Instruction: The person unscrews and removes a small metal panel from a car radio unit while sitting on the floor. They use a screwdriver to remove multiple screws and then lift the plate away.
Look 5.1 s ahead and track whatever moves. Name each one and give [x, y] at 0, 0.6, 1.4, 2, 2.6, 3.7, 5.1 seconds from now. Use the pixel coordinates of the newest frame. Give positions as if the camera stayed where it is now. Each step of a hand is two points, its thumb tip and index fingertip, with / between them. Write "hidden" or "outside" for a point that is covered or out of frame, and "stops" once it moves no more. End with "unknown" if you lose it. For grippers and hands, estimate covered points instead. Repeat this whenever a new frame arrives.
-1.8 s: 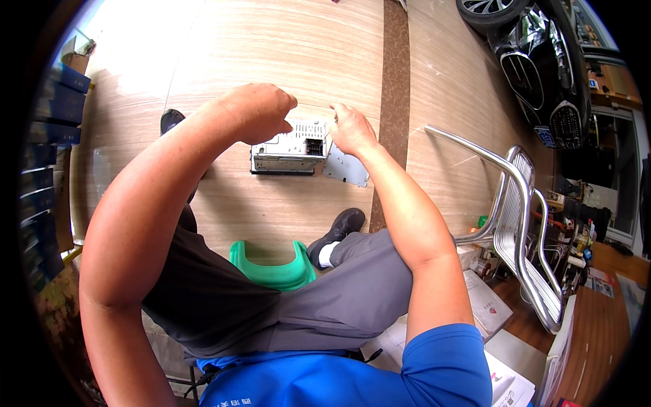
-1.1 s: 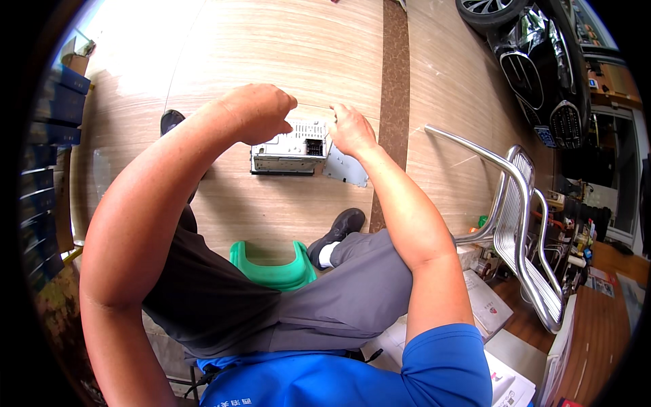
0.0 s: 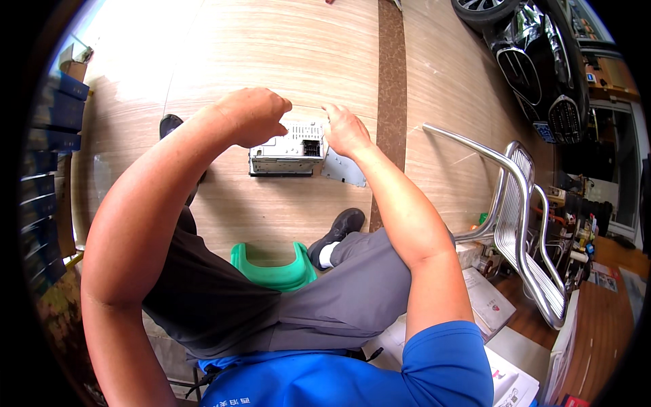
small green-handled screwdriver: [327, 128] [325, 129] [325, 127] [325, 128] [326, 129] [327, 115] [364, 107]
right hand: [330, 121]/[326, 105] [328, 127]/[325, 109] [328, 123]/[323, 107] [331, 122]/[324, 110] [329, 121]/[325, 112] [322, 115]/[325, 101] [364, 97]/[354, 89]

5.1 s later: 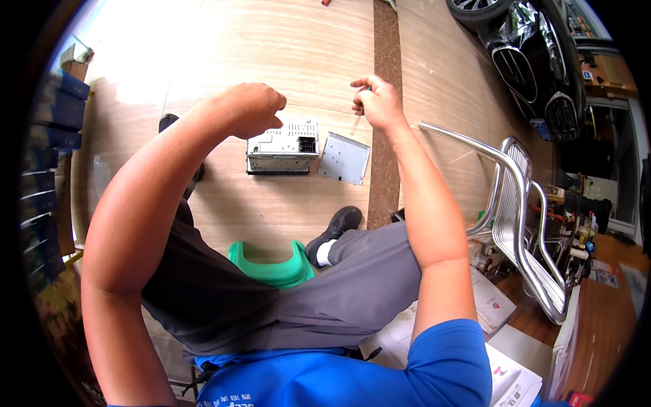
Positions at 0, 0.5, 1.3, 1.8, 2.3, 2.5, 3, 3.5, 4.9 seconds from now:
small green-handled screwdriver: [360, 104] hidden hidden hidden hidden hidden hidden hidden [346, 96]
left hand: [275, 123]/[272, 110] [275, 127]/[267, 116] [271, 137]/[270, 122] [270, 138]/[268, 125] stops
right hand: [361, 94]/[351, 86] [355, 154]/[357, 154] [340, 158]/[341, 157] [338, 153]/[341, 152] [339, 153]/[343, 153] [345, 152]/[348, 154] [345, 156]/[347, 157] [338, 156]/[342, 156] [332, 97]/[331, 93]

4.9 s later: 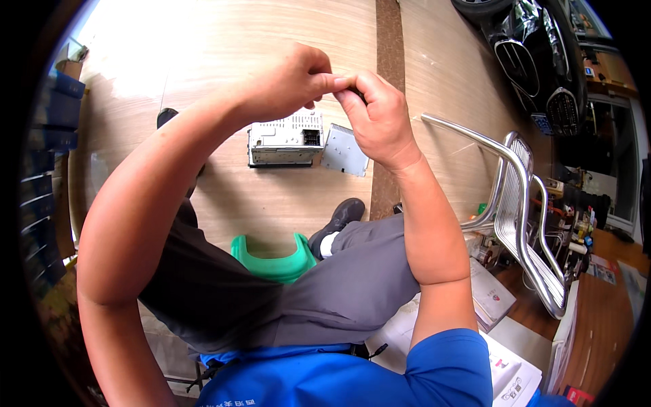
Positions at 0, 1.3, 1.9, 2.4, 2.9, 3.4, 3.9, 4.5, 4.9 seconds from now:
small green-handled screwdriver: [355, 92] [367, 79] [359, 80] hidden hidden hidden hidden hidden hidden
left hand: [347, 81]/[323, 93] [344, 55]/[341, 80] [344, 57]/[334, 81] [331, 30]/[326, 37] [308, 42]/[314, 42] [322, 33]/[317, 43] [302, 42]/[304, 43] [338, 74]/[327, 66] [331, 83]/[325, 74]
right hand: [341, 92]/[339, 88] [362, 78]/[364, 72] [349, 75]/[349, 74] [271, 134]/[274, 133] [260, 131]/[247, 119] [261, 128]/[249, 118] [267, 129]/[259, 114] [259, 132]/[255, 114] [264, 135]/[258, 120]

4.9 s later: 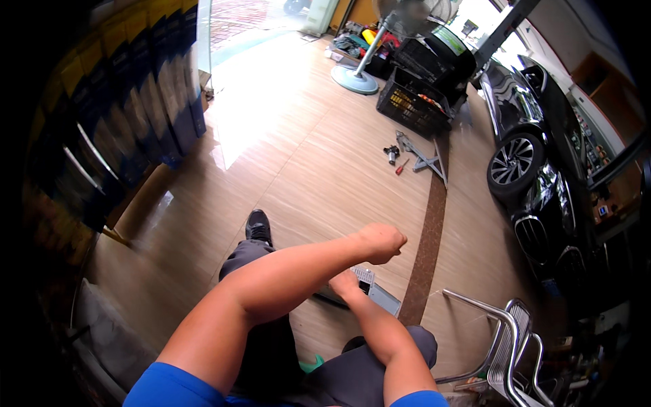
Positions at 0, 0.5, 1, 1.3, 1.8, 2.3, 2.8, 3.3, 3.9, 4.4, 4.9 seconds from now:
left hand: [397, 255]/[394, 247] [391, 253]/[388, 244] [391, 250]/[388, 241] [396, 255]/[392, 246] [395, 253]/[390, 245] [391, 254]/[387, 247] [387, 257]/[384, 247] [379, 255]/[378, 243] [378, 256]/[377, 244] [376, 256]/[373, 247] [377, 256]/[372, 249]
right hand: [330, 271]/[329, 259] [328, 272]/[329, 272] [329, 271]/[329, 270] [333, 279]/[329, 265] [329, 276]/[330, 261] [332, 274]/[331, 261] [333, 275]/[331, 266] [330, 272]/[335, 274] stops

